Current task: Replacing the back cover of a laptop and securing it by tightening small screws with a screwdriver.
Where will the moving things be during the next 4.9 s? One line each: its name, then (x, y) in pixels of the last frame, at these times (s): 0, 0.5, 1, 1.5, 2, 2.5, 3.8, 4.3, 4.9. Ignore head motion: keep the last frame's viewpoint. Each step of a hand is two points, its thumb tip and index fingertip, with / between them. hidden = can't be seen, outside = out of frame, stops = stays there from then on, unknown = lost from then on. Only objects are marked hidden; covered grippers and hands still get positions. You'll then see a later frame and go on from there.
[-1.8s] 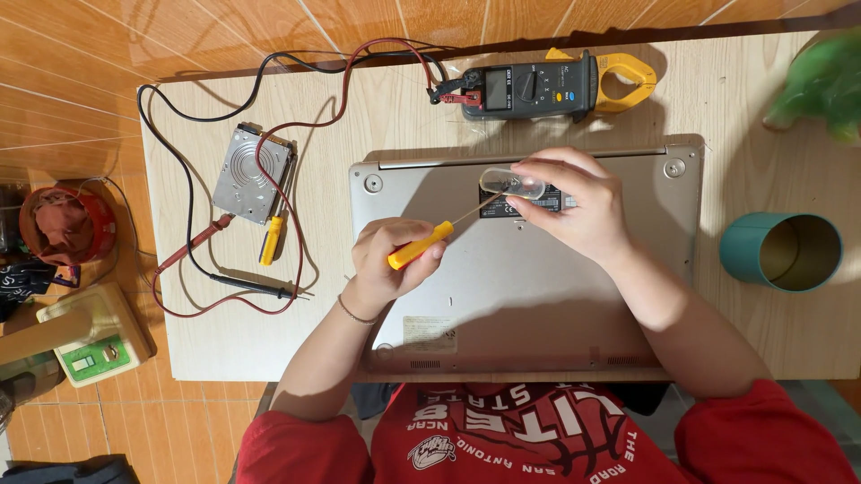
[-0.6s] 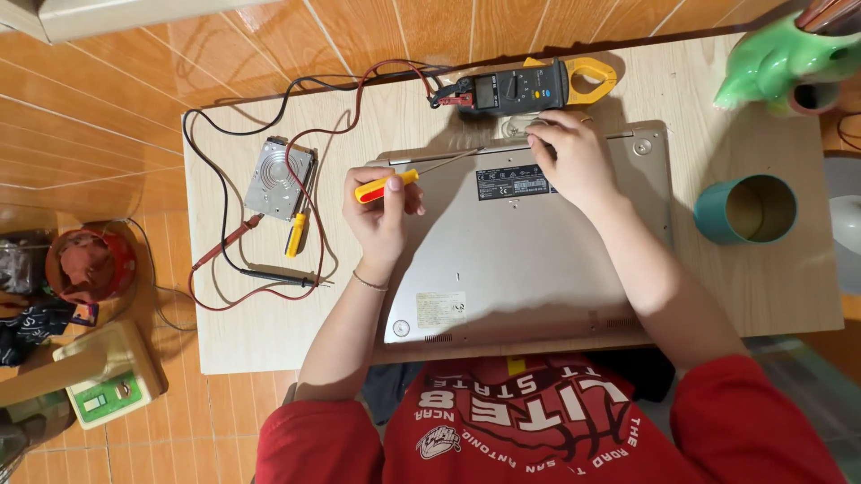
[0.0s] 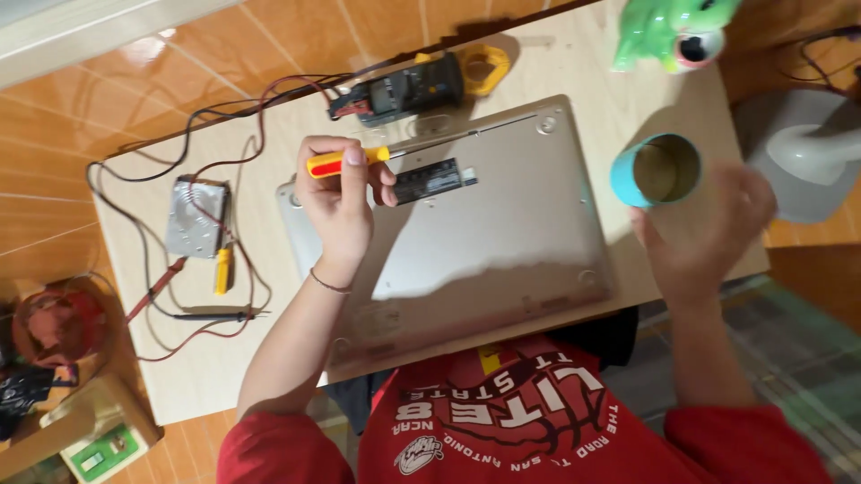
yellow and red screwdriver: (363, 157) (375, 156) (386, 151) (468, 112) (471, 111) (471, 111) (457, 96) (525, 90) (522, 84)
teal tin cup: (655, 171) (599, 63) (544, 20) stops
tiny screw: (474, 132) (477, 128) (490, 128) (549, 108) (551, 109) (545, 116) hidden hidden hidden
left hand: (354, 149)/(353, 150) (364, 147)/(366, 153) (377, 141)/(381, 146) (463, 97)/(463, 107) (466, 95)/(468, 110) (468, 93)/(468, 109) (454, 75)/(449, 79) (537, 81)/(520, 84) (536, 78)/(523, 79)
right hand: (626, 205)/(678, 173) (575, 105)/(646, 11) (559, 72)/(579, 35) (556, 116)/(555, 103) (553, 118)/(552, 107) (549, 122)/(548, 111) (554, 118)/(548, 113) (551, 113)/(548, 101) (551, 114)/(549, 102)

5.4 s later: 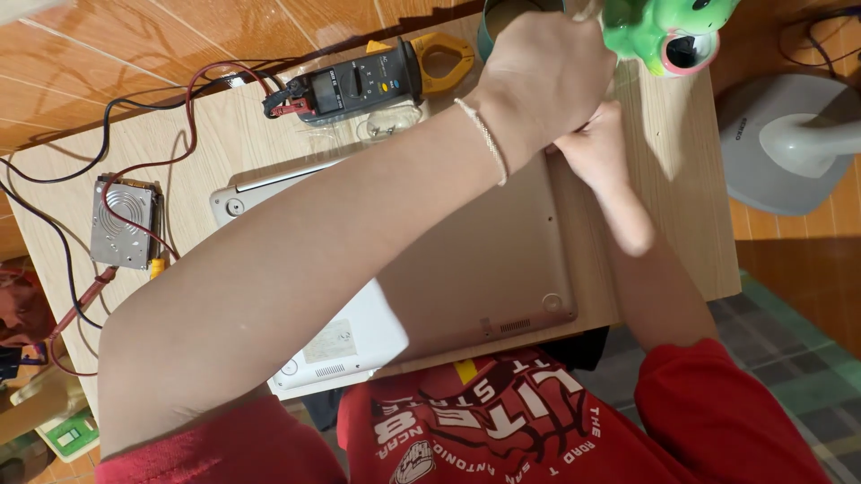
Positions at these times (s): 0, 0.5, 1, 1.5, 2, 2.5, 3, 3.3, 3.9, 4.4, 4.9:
left hand: (558, 96)/(562, 87) (562, 97)/(567, 92) (555, 78)/(562, 63) (568, 92)/(583, 74) (559, 76)/(565, 69) (567, 105)/(575, 98) (565, 87)/(574, 70) (557, 97)/(571, 81) (566, 89)/(575, 75) (570, 87)/(580, 75) (554, 121)/(567, 112)
right hand: (541, 119)/(544, 126) (542, 112)/(548, 110) (536, 116)/(542, 118) (541, 112)/(545, 110) (540, 114)/(542, 117) (552, 92)/(552, 104) (538, 117)/(543, 118) (537, 119)/(542, 120) (538, 118)/(543, 112) (539, 121)/(542, 121) (544, 117)/(541, 113)

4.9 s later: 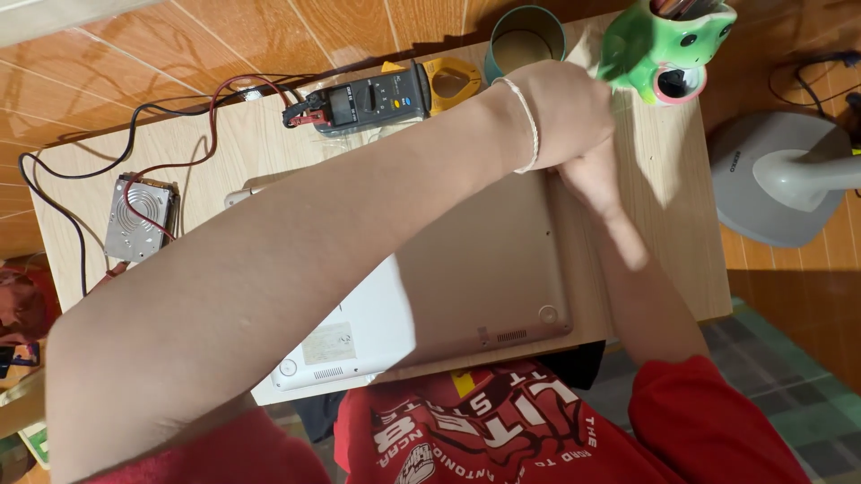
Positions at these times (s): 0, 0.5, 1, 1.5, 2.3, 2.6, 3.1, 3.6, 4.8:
left hand: (557, 139)/(569, 131) (573, 114)/(587, 98) (573, 131)/(579, 126) (544, 132)/(553, 128) (597, 136)/(597, 124) (579, 177)/(590, 129) (574, 137)/(583, 123) (565, 134)/(574, 123) (332, 148)/(334, 128)
right hand: (547, 136)/(544, 132) (543, 132)/(550, 120) (538, 128)/(553, 92) (556, 139)/(559, 136) (553, 135)/(560, 127) (557, 140)/(562, 133) (554, 144)/(556, 136) (551, 140)/(553, 136) (542, 165)/(540, 150)

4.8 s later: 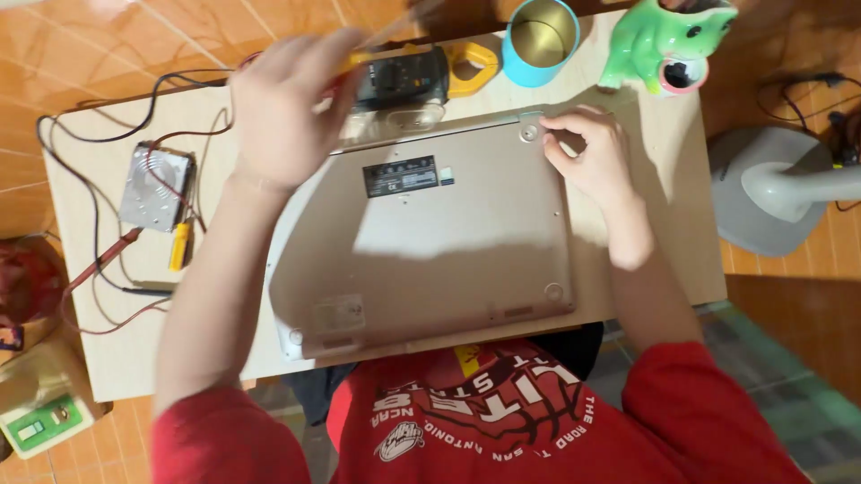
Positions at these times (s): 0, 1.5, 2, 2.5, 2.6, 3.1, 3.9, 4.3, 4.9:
yellow and red screwdriver: (361, 56) (151, 153) (151, 158) (203, 173) (213, 173) (207, 174) (213, 220) (261, 268) (229, 275)
small clear plastic screw container: (412, 117) (412, 117) (403, 112) (394, 121) (392, 120) (418, 107) (559, 131) stops
left hand: (358, 84)/(363, 62) (157, 147)/(158, 129) (153, 151)/(148, 131) (210, 161)/(218, 158) (222, 163)/(229, 160) (226, 166)/(230, 156) (230, 215)/(233, 203) (272, 261)/(274, 245) (248, 262)/(258, 252)
right hand: (543, 139)/(542, 124) (472, 96)/(478, 58) (432, 122)/(426, 118) (422, 117)/(438, 110) (417, 113)/(436, 110) (471, 95)/(484, 87) (636, 145)/(654, 141) (507, 230)/(562, 188) (523, 218)/(553, 175)

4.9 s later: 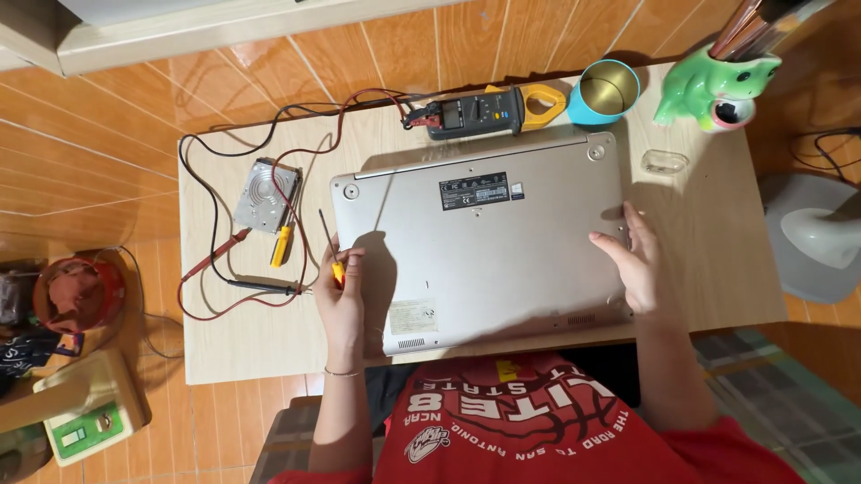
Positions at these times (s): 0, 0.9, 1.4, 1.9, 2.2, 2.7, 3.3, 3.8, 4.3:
yellow and red screwdriver: (338, 268) (330, 167) (334, 169) (345, 171) stops
teal tin cup: (604, 93) hidden hidden hidden (642, 79) (640, 64) stops
silver laptop: (482, 243) (488, 139) (492, 139) (492, 148) (487, 145) (489, 145) stops
left hand: (355, 257)/(362, 250) (346, 154)/(355, 148) (351, 156)/(361, 151) (365, 162)/(370, 155) (361, 160)/(365, 152) stops
right hand: (594, 237)/(618, 202) (616, 119)/(622, 95) (613, 129)/(629, 101) (645, 98)/(657, 76) (629, 85)/(641, 70) (675, 64)/(670, 62) (649, 106)/(655, 109) (612, 139)/(615, 137) (612, 155)/(632, 132)

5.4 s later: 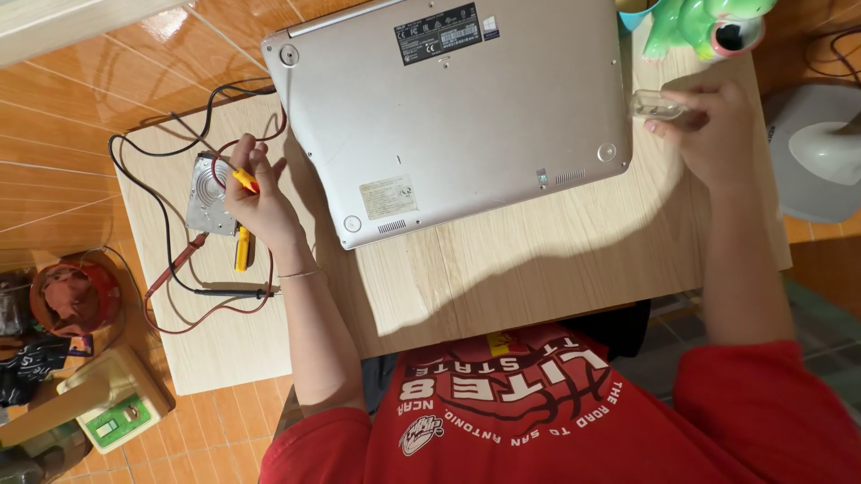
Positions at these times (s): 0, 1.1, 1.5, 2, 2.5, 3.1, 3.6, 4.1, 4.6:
yellow and red screwdriver: (242, 176) (369, 163) (367, 201) (381, 206) (388, 204) (384, 199) (297, 192) (153, 274) (159, 294)
small clear plastic screw container: (658, 105) (437, 121) (427, 135) (433, 142) (432, 145) (439, 148) (427, 158) (284, 224) (264, 214)
tiny screw: hidden hidden hidden hidden hidden hidden hidden (239, 183) (246, 207)
left hand: (260, 153)/(255, 138) (374, 169)/(362, 163) (381, 204)/(368, 190) (398, 208)/(370, 203) (409, 208)/(380, 201) (404, 203)/(378, 198) (294, 194)/(288, 193) (122, 279)/(136, 277) (128, 303)/(142, 297)
right hand: (649, 132)/(668, 98) (457, 141)/(462, 108) (455, 154)/(455, 118) (455, 162)/(454, 131) (450, 164)/(449, 135) (451, 166)/(451, 136) (438, 174)/(434, 144) (300, 233)/(287, 206) (296, 218)/(292, 201)

